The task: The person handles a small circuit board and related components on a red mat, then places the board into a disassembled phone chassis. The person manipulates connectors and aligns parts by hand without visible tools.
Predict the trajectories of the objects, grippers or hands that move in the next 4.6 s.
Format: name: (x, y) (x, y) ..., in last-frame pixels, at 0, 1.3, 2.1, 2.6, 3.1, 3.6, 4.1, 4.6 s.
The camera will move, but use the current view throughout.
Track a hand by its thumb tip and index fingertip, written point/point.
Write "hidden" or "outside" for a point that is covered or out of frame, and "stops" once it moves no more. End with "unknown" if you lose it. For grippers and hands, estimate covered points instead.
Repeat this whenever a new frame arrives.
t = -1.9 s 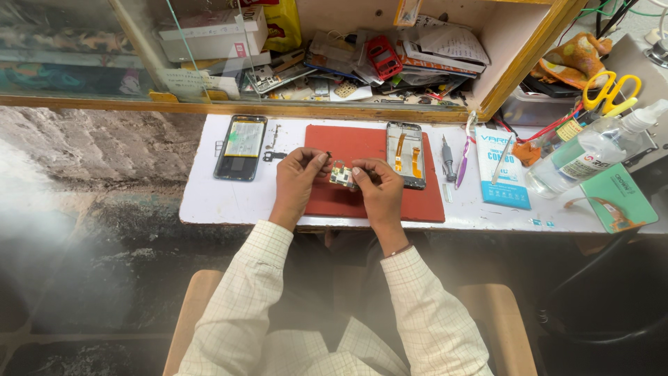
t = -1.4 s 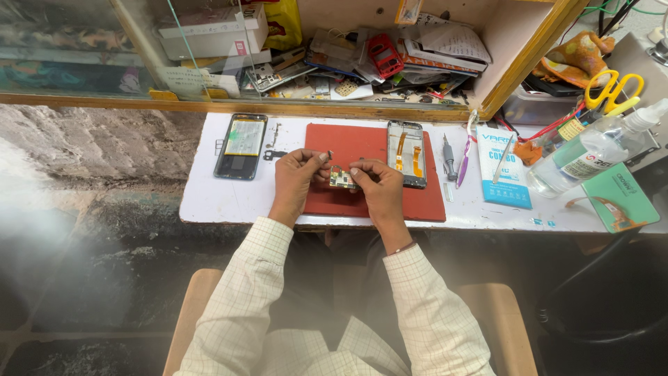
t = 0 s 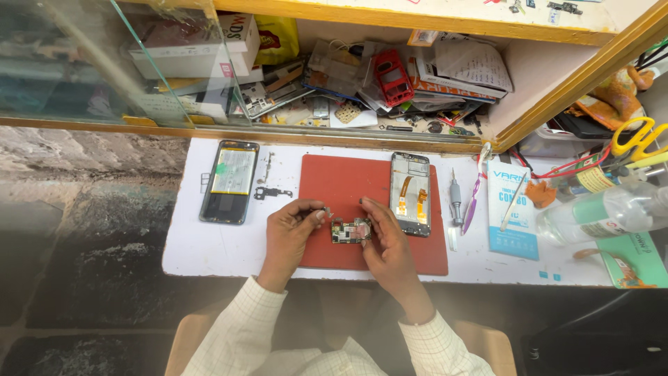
tiny silver camera module: (328, 211) (337, 223) (339, 224) (339, 224) (339, 225) (339, 223) hidden hidden
left hand: (321, 213)/(323, 205) (329, 225)/(330, 220) stops
right hand: (367, 243)/(363, 201) (387, 234)/(388, 218) (369, 239)/(368, 226) (358, 241)/(344, 228) (352, 242)/(340, 229) (350, 244)/(341, 229) (362, 236)/(353, 222) (359, 236)/(352, 224)

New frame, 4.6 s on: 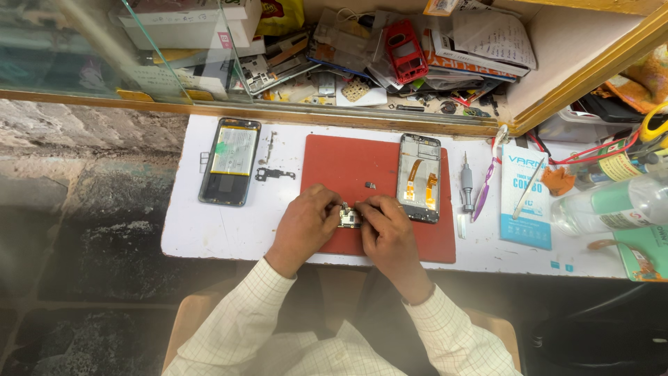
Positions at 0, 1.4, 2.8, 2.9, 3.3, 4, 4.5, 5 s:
left hand: (337, 209)/(337, 204) (345, 232)/(338, 205) (343, 201)/(342, 204) (342, 201)/(340, 204) (340, 200)/(340, 200) stops
right hand: (365, 216)/(358, 204) (362, 205)/(360, 202) (351, 204)/(352, 198) (352, 203)/(353, 198) (357, 204)/(362, 179) (350, 202)/(354, 182) (348, 201)/(350, 187) (348, 201)/(356, 197)

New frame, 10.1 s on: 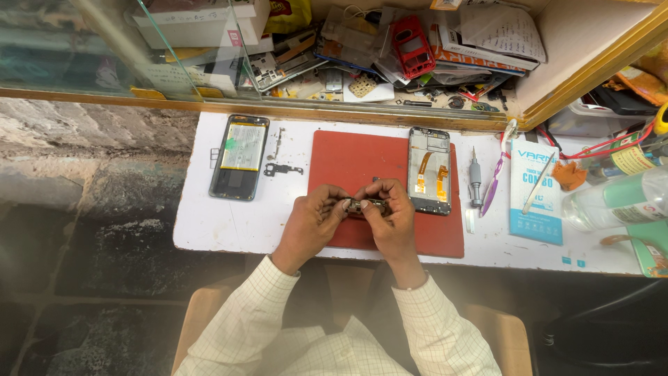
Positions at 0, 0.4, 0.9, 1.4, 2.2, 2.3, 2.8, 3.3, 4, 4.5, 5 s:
left hand: (347, 203)/(349, 199) (348, 201)/(347, 200) (350, 204)/(348, 202) (350, 205)/(348, 196) (345, 200)/(345, 191) (340, 191)/(344, 189) (326, 177)/(328, 187) (331, 185)/(333, 185) (340, 196)/(340, 189) (338, 193)/(342, 186) (348, 188)/(355, 176)
right hand: (365, 202)/(369, 193) (359, 204)/(365, 192) (359, 204)/(370, 196) (359, 202)/(373, 198) (364, 198)/(374, 192) (363, 198)/(373, 192) (363, 197)/(373, 190) (366, 194)/(372, 190) (379, 187)/(371, 180) (370, 191)/(368, 180) (371, 196)/(365, 175)

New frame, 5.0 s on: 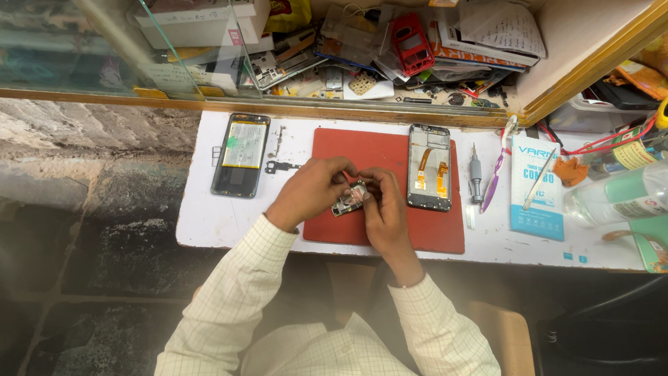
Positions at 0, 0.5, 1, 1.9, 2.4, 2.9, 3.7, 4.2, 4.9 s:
small phone circuit board: (351, 198) (350, 199) (347, 202) (348, 201) (348, 201) (348, 200) (350, 198) (353, 202) (355, 213)
tiny silver camera module: hidden hidden hidden hidden hidden (341, 164) (330, 167) stops
left hand: (346, 187)/(353, 175) (343, 180)/(348, 168) (341, 186)/(351, 161) (338, 187)/(347, 185) (342, 187)/(347, 182) (336, 165)/(337, 162) (322, 171)/(326, 165) (347, 218)/(336, 196) (352, 203)/(352, 196)
right hand: (369, 194)/(362, 174) (376, 193)/(368, 180) (362, 207)/(353, 194) (364, 209)/(353, 193) (370, 203)/(361, 187) (365, 198)/(362, 185) (393, 183)/(392, 175) (383, 181)/(384, 179) (362, 208)/(362, 201)

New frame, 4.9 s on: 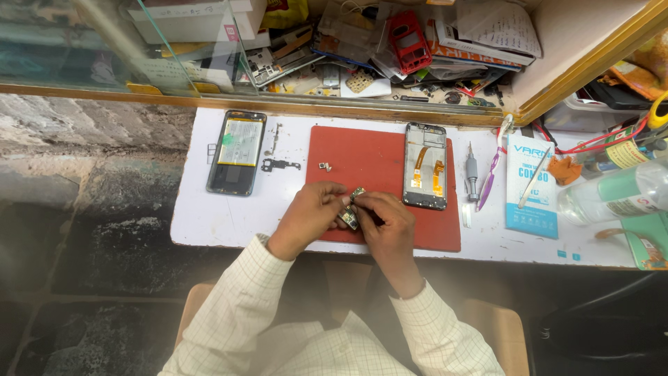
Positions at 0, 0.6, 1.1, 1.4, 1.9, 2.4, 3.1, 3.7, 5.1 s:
small phone circuit board: (351, 211) (351, 211) (357, 202) (360, 196) stops
left hand: (348, 202)/(348, 195) (347, 200)/(345, 204) (345, 199)/(345, 203) (346, 197)/(343, 199) (357, 204)/(346, 200) (350, 198)/(346, 197) (352, 194)/(349, 194) (351, 197)/(347, 194) (350, 186)/(349, 188)
right hand: (358, 207)/(358, 199) (356, 213)/(352, 200) (353, 223)/(356, 197) (366, 217)/(362, 204) (368, 217)/(369, 196) (368, 217)/(369, 199) (369, 216)/(366, 195) (373, 218)/(361, 194) (374, 215)/(375, 186)

